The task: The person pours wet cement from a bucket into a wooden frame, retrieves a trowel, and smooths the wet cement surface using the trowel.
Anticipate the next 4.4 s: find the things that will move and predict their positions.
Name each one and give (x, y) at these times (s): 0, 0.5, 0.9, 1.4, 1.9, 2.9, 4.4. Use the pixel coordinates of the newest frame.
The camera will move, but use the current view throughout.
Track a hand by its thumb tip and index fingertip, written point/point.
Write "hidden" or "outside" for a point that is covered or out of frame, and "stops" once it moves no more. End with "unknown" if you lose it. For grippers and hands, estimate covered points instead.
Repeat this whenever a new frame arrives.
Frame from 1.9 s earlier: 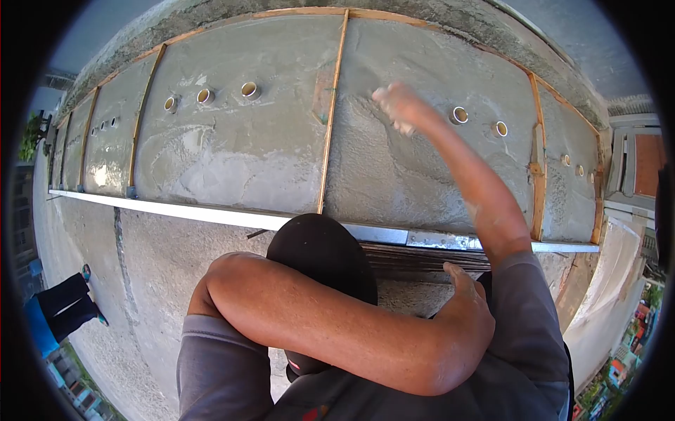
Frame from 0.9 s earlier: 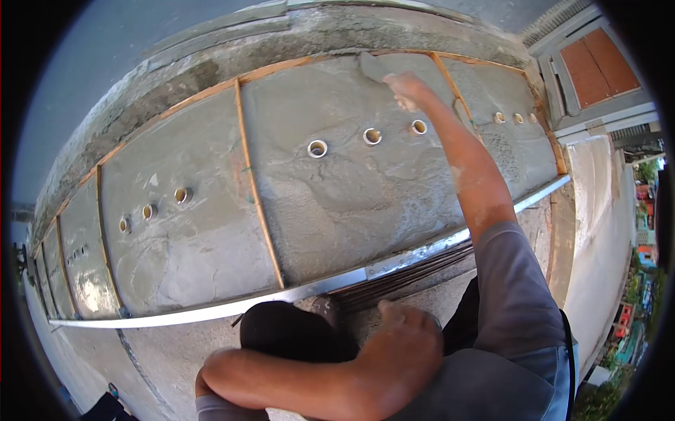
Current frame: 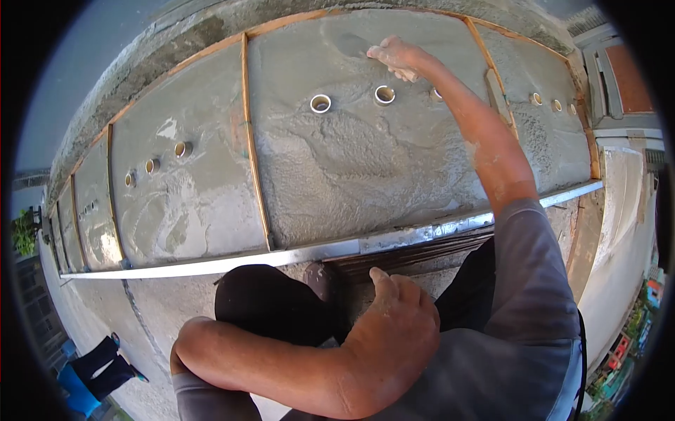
cement-covered hand trowel: (355, 47) (356, 84) (408, 58) (345, 36) (458, 31) (272, 56) (482, 91)
left hand: (413, 329)/(412, 306) (397, 332)/(398, 308) (400, 322)/(401, 301) (410, 327)/(411, 306) (397, 333)/(400, 308) (379, 334)/(380, 307) (413, 320)/(430, 293)
right hand: (367, 52)/(386, 62) (377, 85)/(386, 84) (424, 67)/(435, 68) (360, 46)/(365, 47) (456, 32)/(462, 46) (280, 54)/(298, 63) (490, 98)/(502, 111)

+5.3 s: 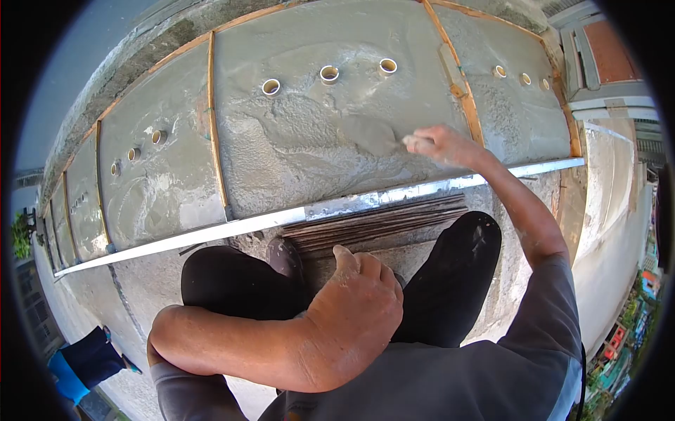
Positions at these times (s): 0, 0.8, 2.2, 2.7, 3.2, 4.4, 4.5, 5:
cement-covered hand trowel: (377, 137) (315, 53) (431, 160) (315, 173) (434, 149) (444, 134) (432, 116) (437, 67)
left hand: (369, 308)/(371, 288) (367, 309)/(366, 285) (378, 320)/(377, 298) (380, 328)/(380, 300) (378, 317)/(381, 294) (382, 302)/(392, 278) (383, 304)/(393, 279) (373, 302)/(381, 275)
right hand: (413, 145)/(417, 144) (331, 55)/(341, 50) (459, 162)/(458, 154) (347, 171)/(352, 163) (463, 176)/(465, 166) (462, 162)/(461, 158) (446, 144)/(446, 141) (451, 84)/(459, 95)

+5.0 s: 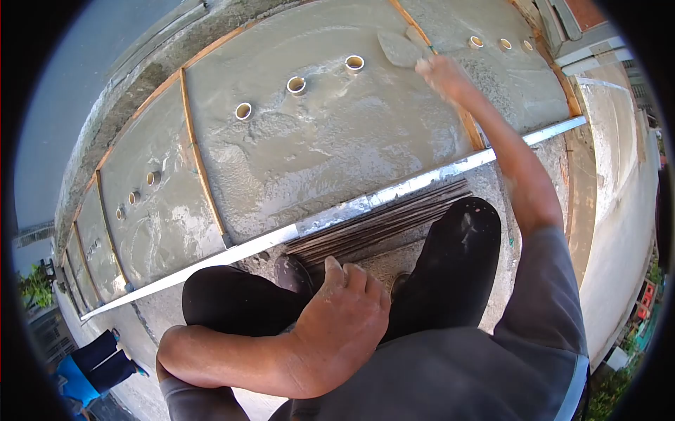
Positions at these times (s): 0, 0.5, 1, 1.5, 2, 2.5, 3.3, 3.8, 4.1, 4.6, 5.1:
cement-covered hand trowel: (403, 52) (341, 87) (318, 73) (326, 144) (256, 75) (286, 156) (273, 177) (426, 134) (411, 126) (447, 136) (416, 98)
left hand: (361, 316)/(367, 287) (355, 322)/(356, 295) (356, 321)/(355, 296) (356, 322)/(354, 292) (358, 332)/(357, 298) (360, 328)/(357, 294) (362, 367)/(363, 349) (404, 400)/(402, 394) (415, 351)/(416, 342) (414, 339)/(415, 329) (412, 332)/(412, 323)
right hand: (421, 66)/(433, 76) (363, 104)/(381, 106) (333, 78)/(350, 84) (350, 166)/(363, 163) (273, 91)/(279, 87) (308, 172)/(316, 169) (309, 194)/(312, 186) (423, 162)/(430, 166) (401, 144)/(406, 150) (433, 159)/(424, 178) (417, 119)/(419, 138)

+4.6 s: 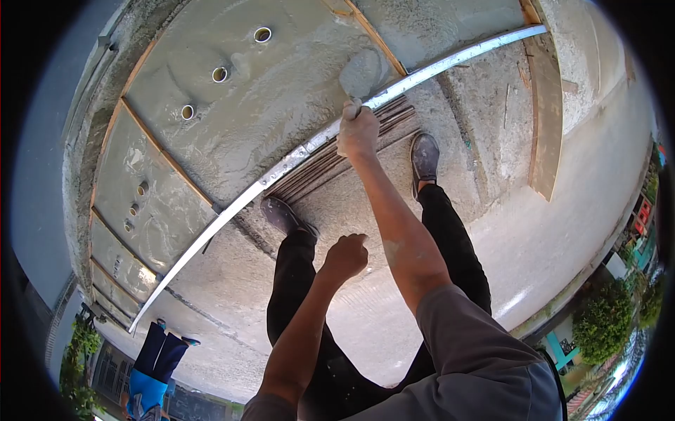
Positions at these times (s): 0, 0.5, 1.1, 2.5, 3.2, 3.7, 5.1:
cement-covered hand trowel: (360, 78) (322, 53) (338, 54) outside (150, 108) (201, 159) (315, 61)
left hand: (362, 249)/(365, 240) (358, 245)/(361, 236) (354, 239)/(360, 231) (317, 217)/(323, 207) (308, 225)/(312, 213) (318, 236)/(322, 229) (357, 243)/(361, 234)
right hand: (348, 104)/(346, 118) (325, 75)/(334, 86) (345, 73)/(357, 80) (229, 12)/(241, 13) (158, 113)/(169, 107) (223, 171)/(225, 162) (324, 93)/(335, 91)

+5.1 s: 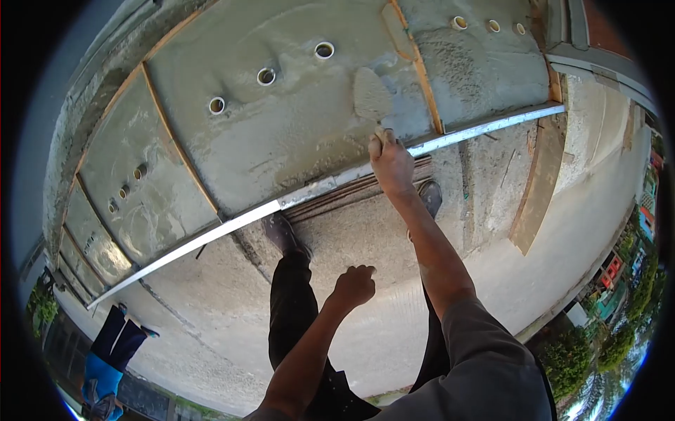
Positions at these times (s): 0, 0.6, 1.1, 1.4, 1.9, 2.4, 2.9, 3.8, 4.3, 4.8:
cement-covered hand trowel: (373, 100) outside (352, 26) (248, 36) (350, 6) (401, 104) outside outside (354, 12) (398, 113)
left hand: (368, 280)/(371, 271) (362, 269)/(366, 260) (360, 267)/(364, 258) (357, 265)/(361, 256) (353, 259)/(360, 249) (359, 263)/(366, 255) (347, 245)/(353, 236) (347, 241)/(350, 234) (352, 239)/(359, 229) (362, 261)/(367, 252)
right hand: (374, 136)/(383, 135) (347, 12)/(352, 17) (353, 53)/(357, 54) (264, 53)/(269, 55) (348, 33)/(357, 38) (407, 131)/(412, 133) (353, 2)/(360, 8) outside (356, 35)/(364, 42) (403, 148)/(405, 152)

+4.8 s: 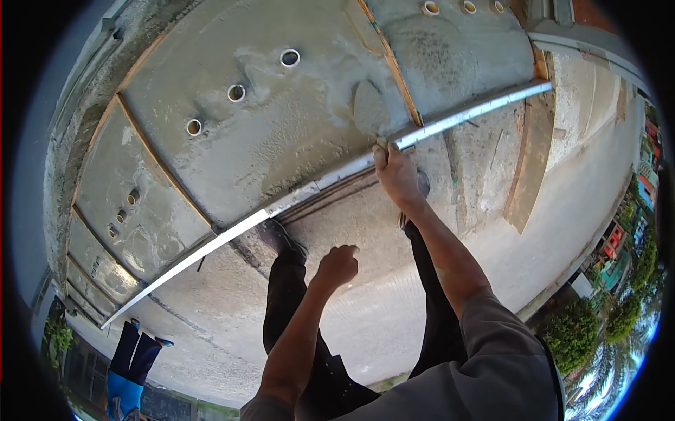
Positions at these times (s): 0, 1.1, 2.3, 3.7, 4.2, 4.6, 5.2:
cement-covered hand trowel: (371, 113) (465, 61) (416, 11) (482, 64) (468, 77) (451, 75) (517, 62)
left hand: (350, 260)/(355, 251) (362, 265)/(365, 257) (484, 213)/(483, 205) (500, 204)/(497, 197) (499, 202)/(495, 195) stops
right hand: (378, 149)/(382, 151) (467, 102)/(466, 94) (432, 33)/(430, 33) (506, 84)/(501, 77) (489, 97)/(486, 91) (472, 104)/(469, 97) (519, 90)/(518, 89)

